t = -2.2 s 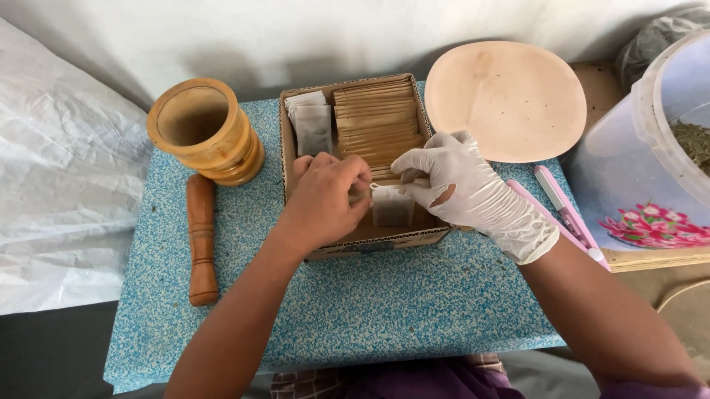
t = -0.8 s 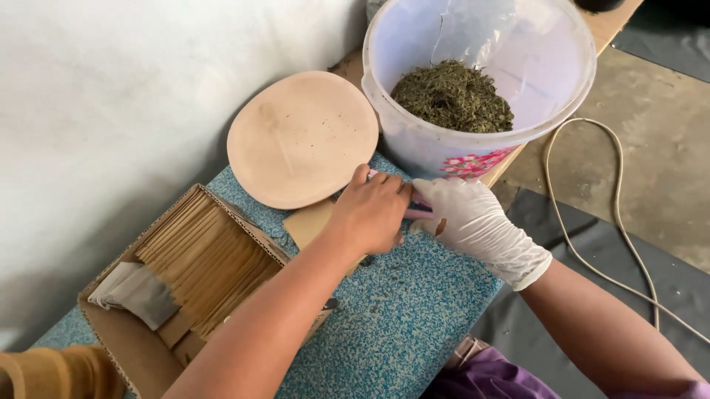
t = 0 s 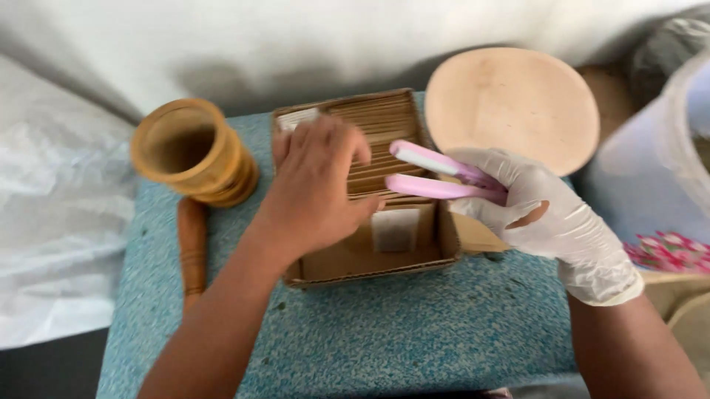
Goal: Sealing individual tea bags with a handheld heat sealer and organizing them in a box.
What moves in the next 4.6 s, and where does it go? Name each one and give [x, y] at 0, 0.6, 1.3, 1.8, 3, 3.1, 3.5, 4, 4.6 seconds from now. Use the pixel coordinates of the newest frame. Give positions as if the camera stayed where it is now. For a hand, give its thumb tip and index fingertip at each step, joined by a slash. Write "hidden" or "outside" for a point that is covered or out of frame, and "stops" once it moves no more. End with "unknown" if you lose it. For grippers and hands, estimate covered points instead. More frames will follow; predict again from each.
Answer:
pink handheld heat sealer: [453, 177] [436, 191] [415, 176] [419, 173] [388, 178] [385, 175] [367, 183] stops
white filled tea bag: [395, 229] [387, 235] [343, 208] [352, 209] [344, 200] [342, 199] [343, 208] [340, 206] [347, 209]
left hand: [376, 200]/[356, 166] [365, 219]/[361, 228] [332, 195]/[323, 177] [338, 190]/[309, 182] [328, 194]/[320, 199] [327, 194]/[319, 198] [328, 197]/[326, 197] [326, 196]/[324, 189] [328, 201]/[314, 171]
right hand: [462, 199]/[450, 157] [440, 212]/[423, 166] [418, 194]/[406, 152] [422, 191]/[406, 151] [392, 188]/[379, 157] [392, 186]/[378, 153] [373, 194]/[356, 158] [370, 189]/[354, 155] [383, 183]/[360, 177]

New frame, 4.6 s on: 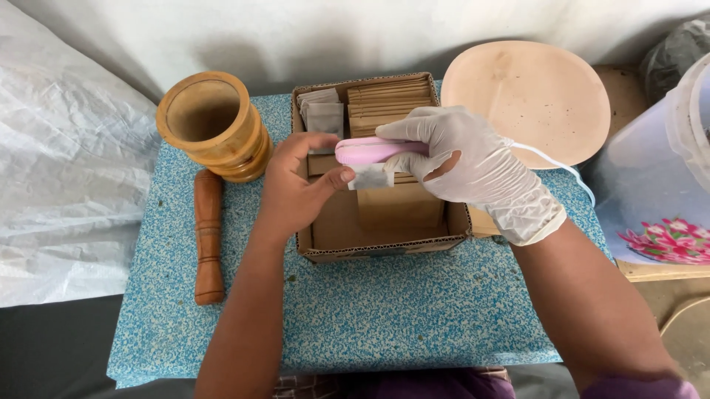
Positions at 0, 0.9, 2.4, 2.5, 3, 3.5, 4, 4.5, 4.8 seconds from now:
pink handheld heat sealer: [388, 151] [359, 156] [375, 166] stops
white filled tea bag: [371, 175] [343, 181] [354, 191] stops
left hand: [351, 169]/[338, 141] [341, 162]/[336, 160] [345, 174]/[347, 165] stops
right hand: [405, 153]/[384, 147] [359, 164]/[352, 145] [375, 171]/[372, 115] [374, 172]/[373, 114] [370, 176]/[370, 117] [368, 179]/[371, 119] [370, 175]/[371, 121] [377, 168]/[367, 121] [376, 167]/[366, 122]

